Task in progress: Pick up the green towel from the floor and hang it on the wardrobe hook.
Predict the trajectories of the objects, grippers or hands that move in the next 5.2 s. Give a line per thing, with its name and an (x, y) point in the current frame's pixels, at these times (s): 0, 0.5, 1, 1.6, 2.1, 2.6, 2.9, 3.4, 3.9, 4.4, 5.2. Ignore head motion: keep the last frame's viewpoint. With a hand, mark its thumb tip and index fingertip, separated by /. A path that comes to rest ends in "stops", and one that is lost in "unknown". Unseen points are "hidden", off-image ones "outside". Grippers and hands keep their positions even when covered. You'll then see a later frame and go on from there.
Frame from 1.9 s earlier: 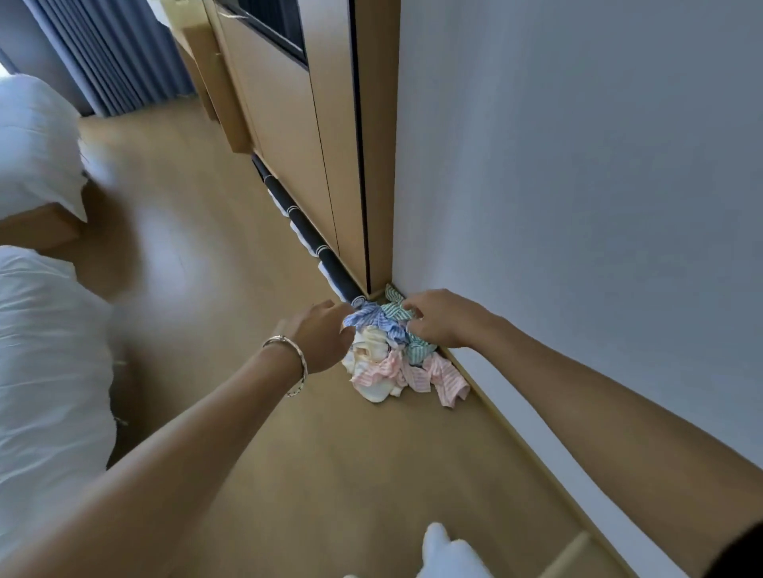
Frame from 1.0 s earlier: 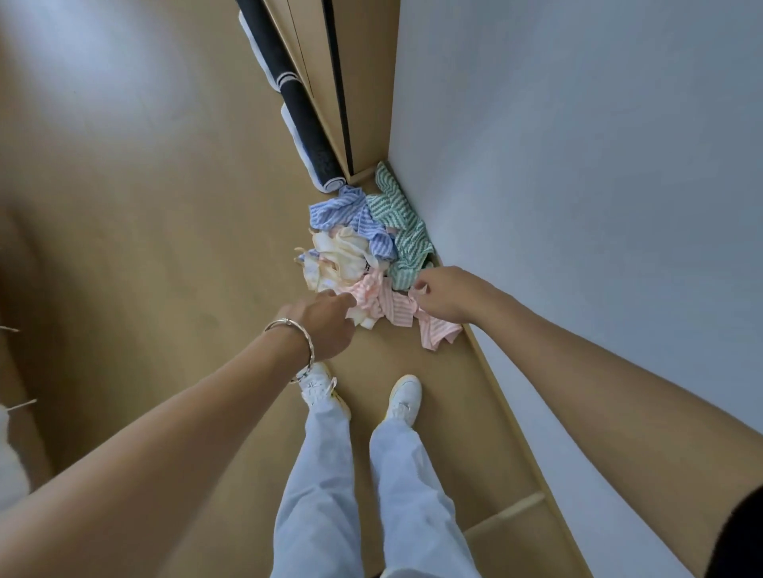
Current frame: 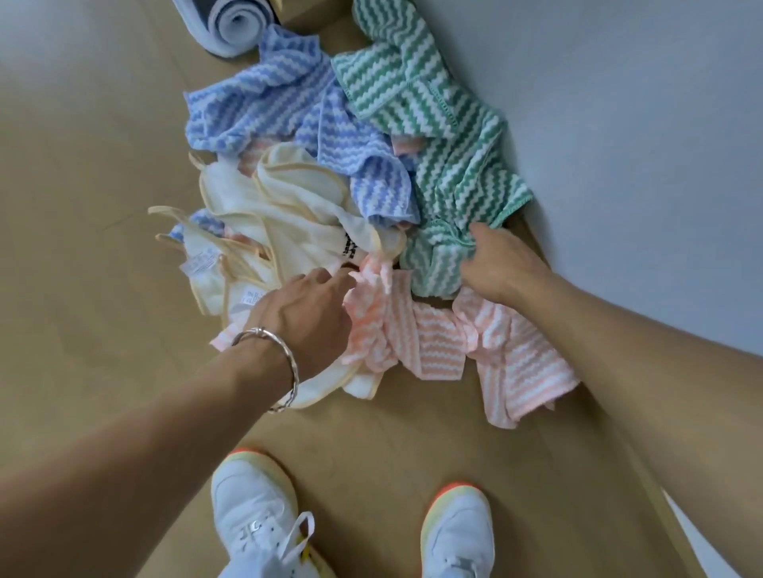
dark green and white striped towel: (467, 179) (471, 148) hidden hidden hidden hidden hidden hidden hidden hidden hidden
left hand: (340, 293)/(356, 260) (349, 256)/(366, 199) unknown
right hand: (464, 256)/(467, 234) (457, 162)/(490, 199) unknown

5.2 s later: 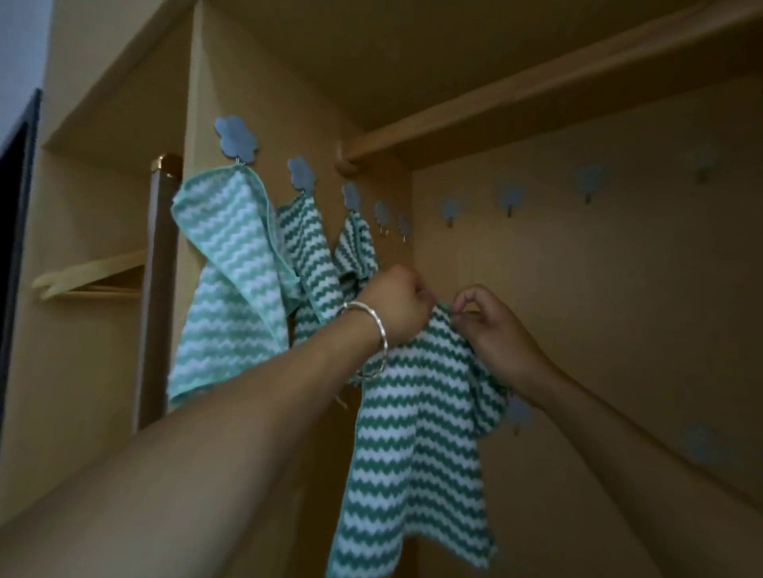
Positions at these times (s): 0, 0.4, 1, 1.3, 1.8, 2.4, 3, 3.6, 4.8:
dark green and white striped towel: (417, 429) (415, 327) (400, 315) (404, 324) (409, 326) (382, 271) (382, 271) hidden hidden
left hand: (432, 288)/(416, 313) (400, 231)/(396, 225) (394, 212)/(387, 215) (388, 226)/(386, 234) (396, 274)/(382, 257) (404, 335)/(393, 323) outside unknown
right hand: (451, 311)/(448, 318) (420, 250)/(408, 245) (398, 226)/(386, 214) (393, 243)/(383, 235) (397, 270)/(384, 282) (401, 339)/(383, 309) outside unknown

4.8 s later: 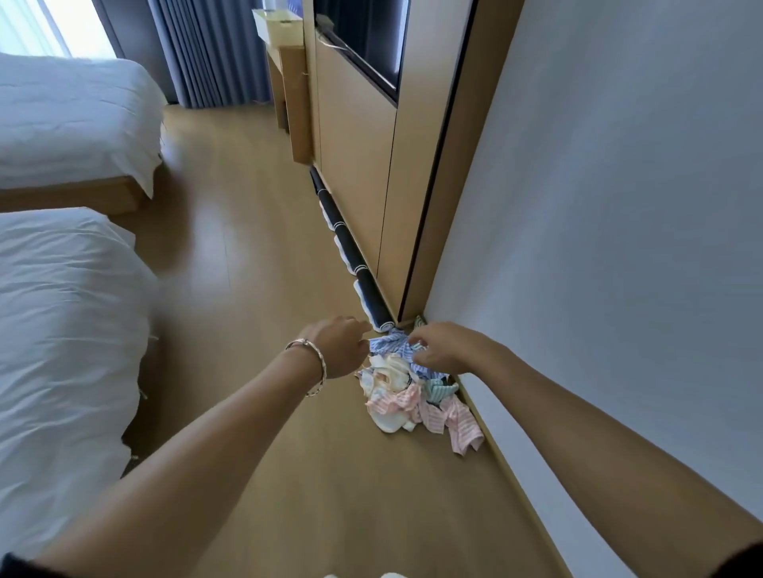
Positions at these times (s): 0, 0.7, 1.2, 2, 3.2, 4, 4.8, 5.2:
light green and white striped towel: (438, 390) (438, 390) (438, 390) (437, 389) (443, 164) (402, 115) (290, 286) hidden
left hand: (364, 334)/(368, 327) (444, 275)/(445, 275) (449, 326)/(450, 328) (412, 387)/(416, 387) (455, 129)/(451, 127) (386, 42)/(376, 51) (214, 260)/(214, 321) unknown
right hand: (415, 353)/(406, 338) (488, 291)/(491, 295) (487, 346)/(484, 351) (439, 389)/(440, 383) (473, 132)/(475, 134) (403, 46)/(394, 54) (231, 137)/(230, 165) unknown

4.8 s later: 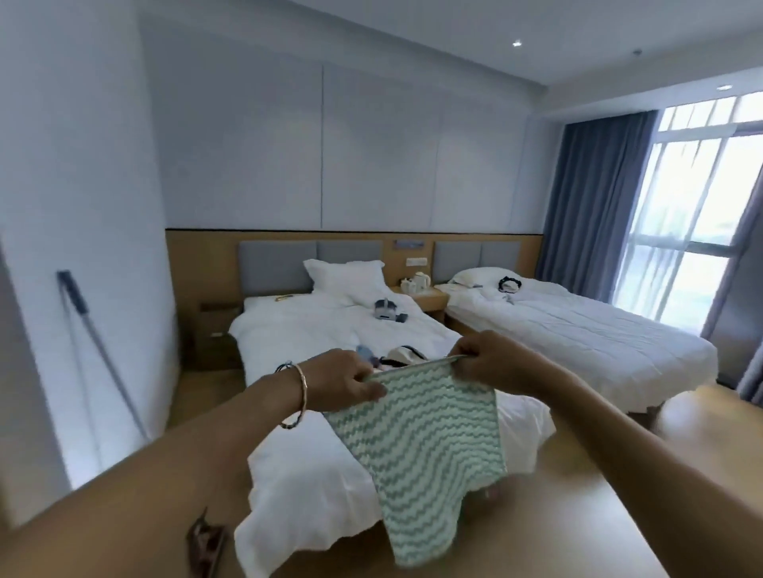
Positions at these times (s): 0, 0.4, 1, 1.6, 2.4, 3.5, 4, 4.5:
light green and white striped towel: (423, 447) (26, 454) outside outside outside outside outside outside
left hand: (389, 387)/(357, 392) outside outside outside outside outside outside outside
right hand: (455, 364)/(446, 373) (86, 353)/(69, 375) outside outside outside outside outside outside

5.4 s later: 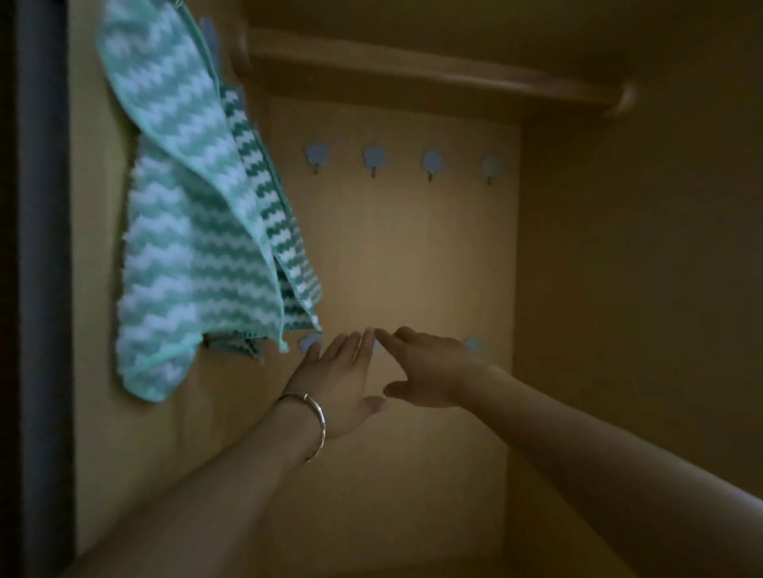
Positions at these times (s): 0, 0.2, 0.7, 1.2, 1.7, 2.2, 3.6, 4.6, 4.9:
left hand: (389, 393)/(372, 319) (431, 403)/(417, 322) outside unknown
right hand: (379, 382)/(369, 319) (422, 394)/(409, 324) outside unknown

